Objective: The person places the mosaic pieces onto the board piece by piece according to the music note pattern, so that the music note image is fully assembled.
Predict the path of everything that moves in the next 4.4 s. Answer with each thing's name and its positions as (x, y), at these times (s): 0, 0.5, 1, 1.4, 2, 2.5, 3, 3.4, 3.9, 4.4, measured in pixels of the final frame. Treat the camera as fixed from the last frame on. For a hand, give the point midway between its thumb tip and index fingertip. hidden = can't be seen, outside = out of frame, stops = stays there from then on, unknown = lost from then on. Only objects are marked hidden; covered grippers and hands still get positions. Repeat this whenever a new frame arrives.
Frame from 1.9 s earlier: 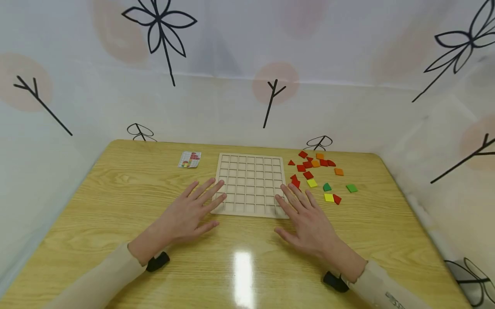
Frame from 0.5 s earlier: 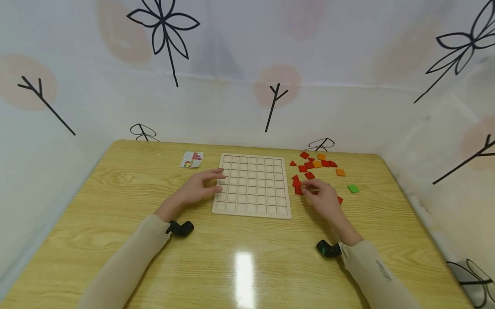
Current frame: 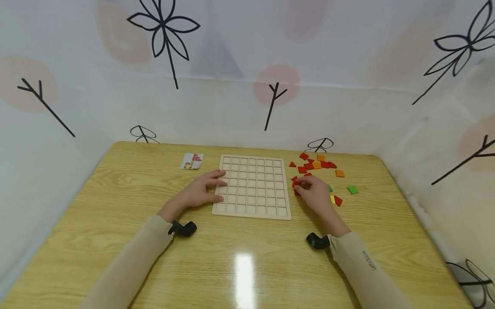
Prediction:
red square tile: (296, 185) (296, 185) (297, 184) (295, 180) (270, 165) (258, 162) (251, 162) stops
right hand: (303, 186) (302, 186) (303, 186) (300, 181) (275, 167) (264, 162) (257, 162) (258, 162) (258, 162) (269, 158)

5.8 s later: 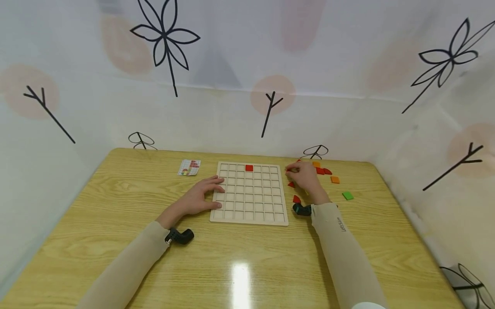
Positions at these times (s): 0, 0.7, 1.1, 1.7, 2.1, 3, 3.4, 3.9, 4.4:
red triangle tile: (288, 170) (288, 169) (280, 168) (263, 168) (257, 168) stops
right hand: (293, 171) (293, 170) (283, 169) (267, 168) (260, 169) (261, 169) (263, 169) (263, 168) (270, 165)

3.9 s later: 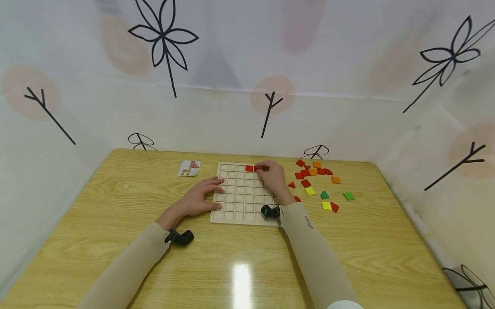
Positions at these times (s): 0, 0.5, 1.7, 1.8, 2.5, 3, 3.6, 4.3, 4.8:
red square tile: (306, 184) (306, 184) (305, 183) (304, 183) (301, 177) (285, 174) (260, 174) (254, 171) (250, 174)
right hand: (263, 168) (270, 165) (310, 183) (309, 182) (309, 178) (292, 174) (267, 173) (261, 171) (257, 175)

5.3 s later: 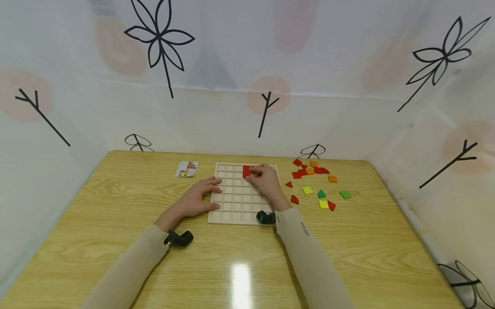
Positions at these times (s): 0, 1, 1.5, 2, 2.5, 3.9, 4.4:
red square tile: (296, 175) (296, 175) (298, 177) (299, 179) (295, 180) (294, 174) (279, 172)
right hand: (254, 175) (273, 170) (300, 173) (307, 177) (302, 181) (299, 175) (285, 174)

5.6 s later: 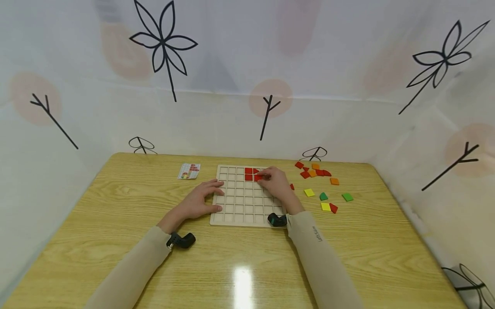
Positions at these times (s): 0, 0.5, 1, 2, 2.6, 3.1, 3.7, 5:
red triangle tile: (292, 186) (292, 186) (292, 186) (292, 186) (292, 186) (290, 184) (291, 181) (271, 175)
right hand: (264, 179) (263, 179) (264, 179) (272, 174) (294, 181) (295, 185) (296, 184) (275, 174)

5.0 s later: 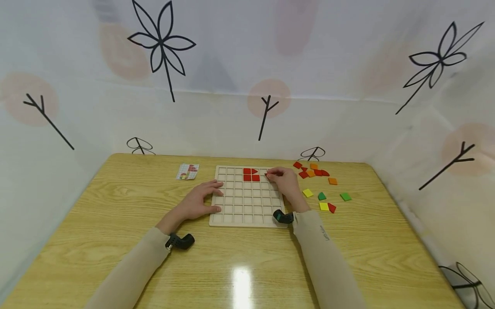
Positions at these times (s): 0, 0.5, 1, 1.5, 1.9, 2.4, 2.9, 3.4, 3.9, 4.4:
right hand: (274, 174) (272, 176) (272, 178) (272, 178) (270, 178) (270, 178) (270, 177) (282, 174) (311, 173) (306, 179)

